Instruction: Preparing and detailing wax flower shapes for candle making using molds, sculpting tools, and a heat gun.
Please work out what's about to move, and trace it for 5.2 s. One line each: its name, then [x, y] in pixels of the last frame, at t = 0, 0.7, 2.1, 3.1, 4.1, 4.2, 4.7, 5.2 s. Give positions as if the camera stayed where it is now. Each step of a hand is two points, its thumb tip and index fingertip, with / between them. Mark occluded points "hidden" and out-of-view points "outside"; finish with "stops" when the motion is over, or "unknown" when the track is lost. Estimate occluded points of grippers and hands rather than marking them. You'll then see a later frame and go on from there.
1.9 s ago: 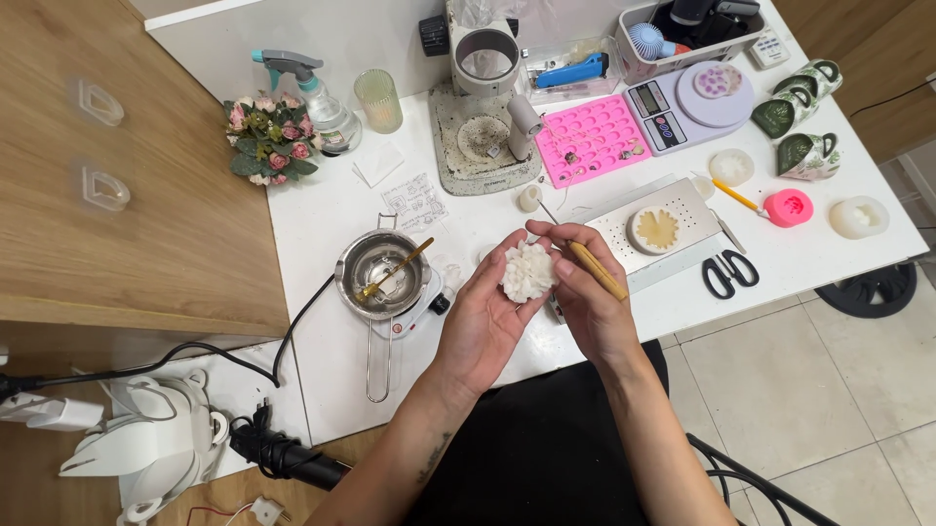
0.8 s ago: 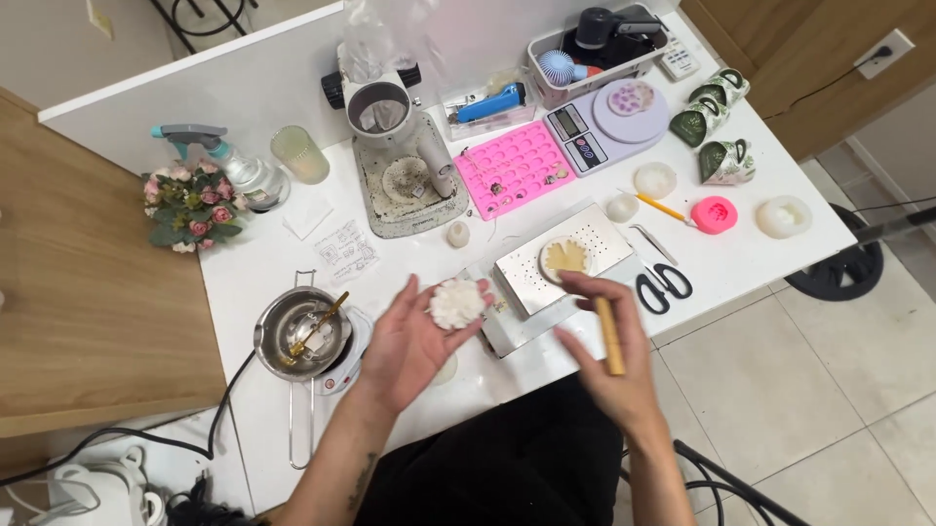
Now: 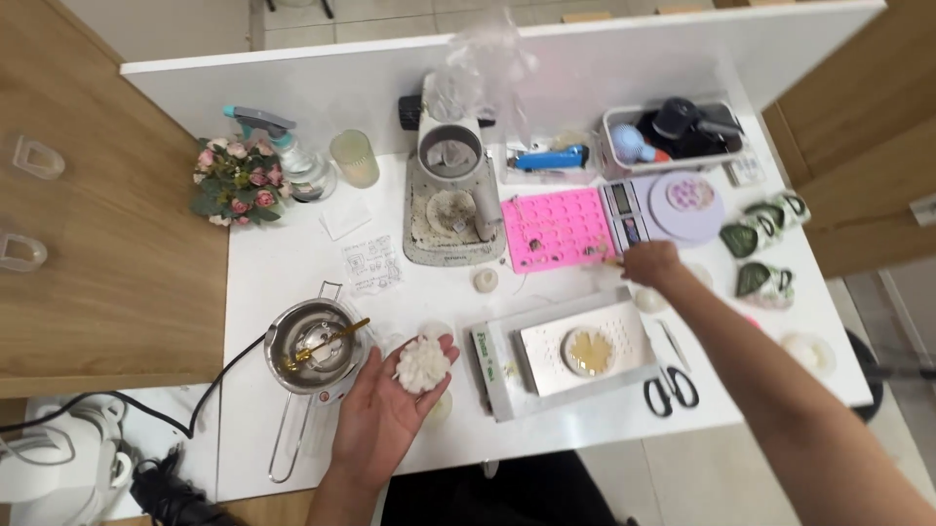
white wax flower: [421, 365] [458, 366] [337, 417] [554, 473] outside outside outside outside
wooden-handled sculpting tool: [613, 262] [571, 291] [571, 291] [571, 291] hidden hidden hidden hidden
grey handheld heat gun: [486, 210] [486, 210] [498, 426] outside outside outside outside outside
left hand: [374, 347]/[428, 335] [396, 382]/[443, 337] [293, 409]/[338, 363] [534, 444]/[581, 451] [534, 502]/outside [534, 520]/outside outside outside
right hand: [622, 279]/[632, 268] [496, 250]/[495, 184] [465, 468]/[548, 440] outside outside outside outside outside

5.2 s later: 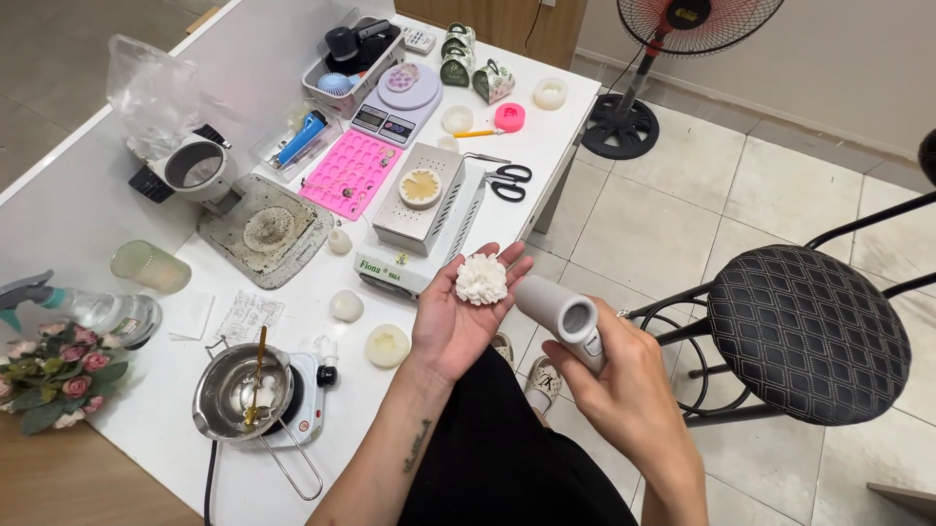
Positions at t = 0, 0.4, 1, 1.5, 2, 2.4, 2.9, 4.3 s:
white wax flower: [481, 279] [491, 282] [493, 284] [493, 291] [496, 282] [501, 284] [509, 285] [509, 288]
grey handheld heat gun: [565, 314] [568, 321] [565, 338] [564, 338] [563, 336] [561, 349] [576, 345] [584, 338]
left hand: [460, 255]/[495, 243] [468, 254]/[515, 243] [466, 260]/[510, 249] [472, 264]/[515, 256] [465, 258]/[512, 243] [463, 254]/[511, 245] [474, 261]/[522, 244] [475, 258]/[525, 247]
right hand: [549, 345]/[564, 313] [561, 353]/[571, 319] [553, 366]/[564, 324] [547, 360]/[562, 327] [554, 360]/[571, 322] [547, 373]/[557, 336] [552, 373]/[566, 340] [563, 367]/[579, 339]

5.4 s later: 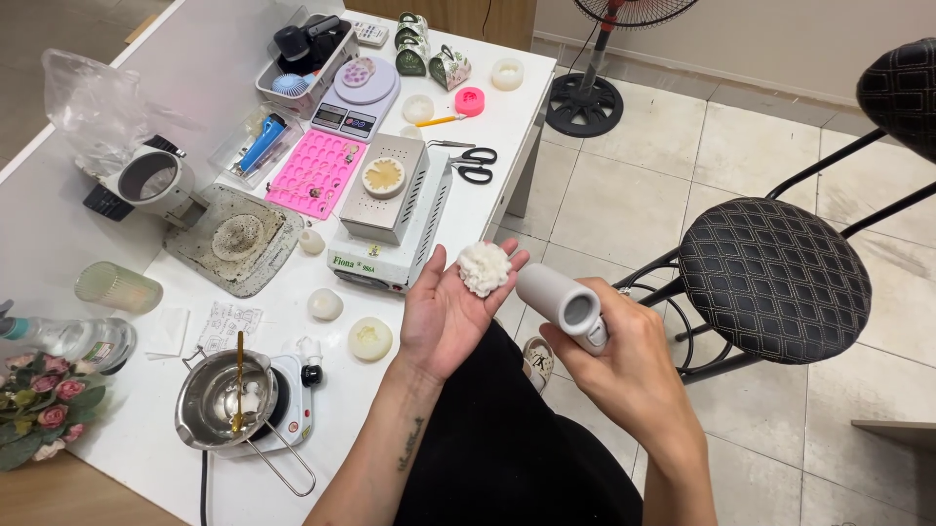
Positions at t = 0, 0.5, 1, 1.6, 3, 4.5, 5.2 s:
white wax flower: [484, 267] [488, 267] [501, 257] [487, 264] [496, 257] [490, 261] hidden
grey handheld heat gun: [567, 304] [564, 306] [570, 300] [553, 322] [569, 303] [560, 307] [549, 326]
left hand: [437, 243]/[494, 235] [448, 251]/[494, 237] [475, 270]/[504, 235] [448, 247]/[499, 239] [442, 245]/[495, 228] [451, 249]/[492, 229] [352, 303]/[345, 325]
right hand: [542, 329]/[560, 302] [545, 333]/[561, 305] [547, 328]/[565, 305] [534, 346]/[543, 317] [551, 328]/[566, 302] [540, 334]/[554, 302] [526, 357]/[541, 328]

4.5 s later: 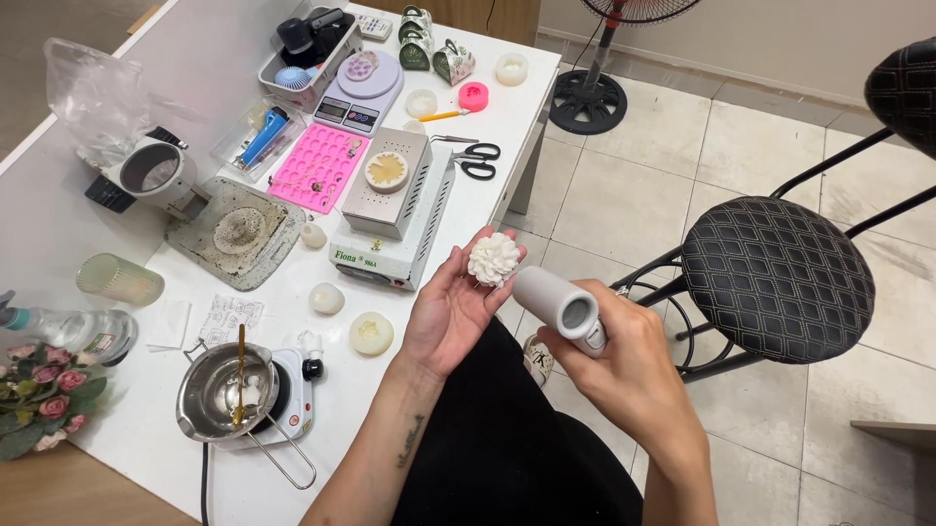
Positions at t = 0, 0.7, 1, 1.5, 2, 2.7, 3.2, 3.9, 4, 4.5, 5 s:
white wax flower: [493, 259] hidden hidden hidden [422, 285] [502, 262] [494, 266] [493, 259] [489, 262] [496, 267] [505, 265]
grey handheld heat gun: [563, 307] [551, 326] [549, 328] [533, 327] [526, 334] [581, 309] [559, 312] [571, 304] [567, 315] [564, 311] [575, 311]
left hand: [454, 246]/[496, 227] [354, 298]/[346, 320] [373, 340]/[355, 346] [240, 382]/[203, 391] [381, 259]/[435, 258] [463, 244]/[503, 234] [468, 252]/[512, 231] [458, 243]/[503, 226] [451, 243]/[501, 234] [467, 247]/[510, 235] [492, 262]/[509, 234]
right hand: [542, 334]/[557, 301] [528, 356]/[543, 328] [526, 357]/[542, 331] [509, 354]/[521, 323] [512, 364]/[521, 329] [562, 339]/[577, 313] [538, 341]/[556, 309] [549, 330]/[567, 301] [549, 344]/[565, 313] [539, 341]/[558, 310] [550, 341]/[569, 314]

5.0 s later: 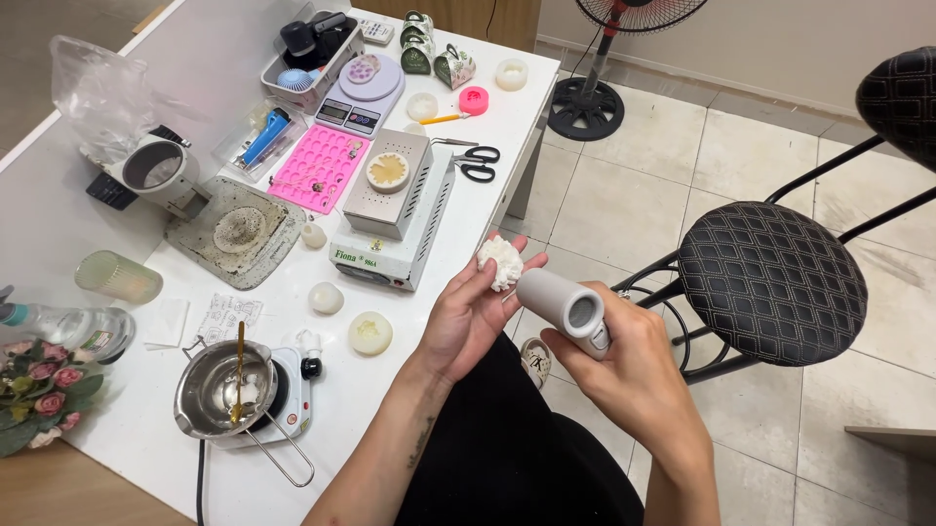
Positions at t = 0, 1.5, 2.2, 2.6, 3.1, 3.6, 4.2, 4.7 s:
left hand: [487, 259]/[505, 232] [453, 243]/[507, 233] stops

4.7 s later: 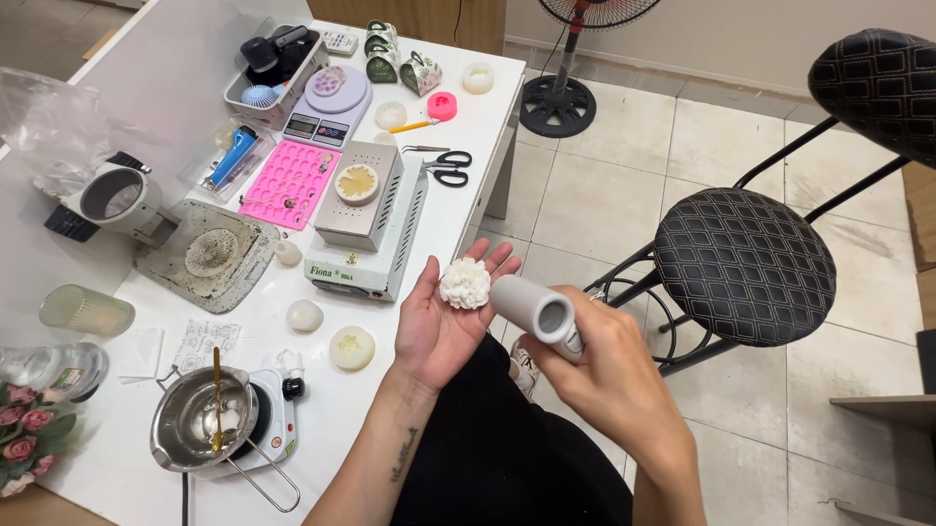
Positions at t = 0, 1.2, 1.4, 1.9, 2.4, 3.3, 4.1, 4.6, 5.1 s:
grey handheld heat gun: [538, 311] [539, 327] [538, 327] [538, 324] [532, 325] [534, 317] [528, 335] [541, 322] [521, 330]
right hand: [527, 341]/[538, 310] [529, 356]/[531, 321] [529, 356]/[533, 327] [527, 352]/[533, 325] [522, 356]/[526, 319] [524, 349]/[530, 309] [520, 367]/[521, 324] [535, 352]/[540, 316] [517, 362]/[518, 321]

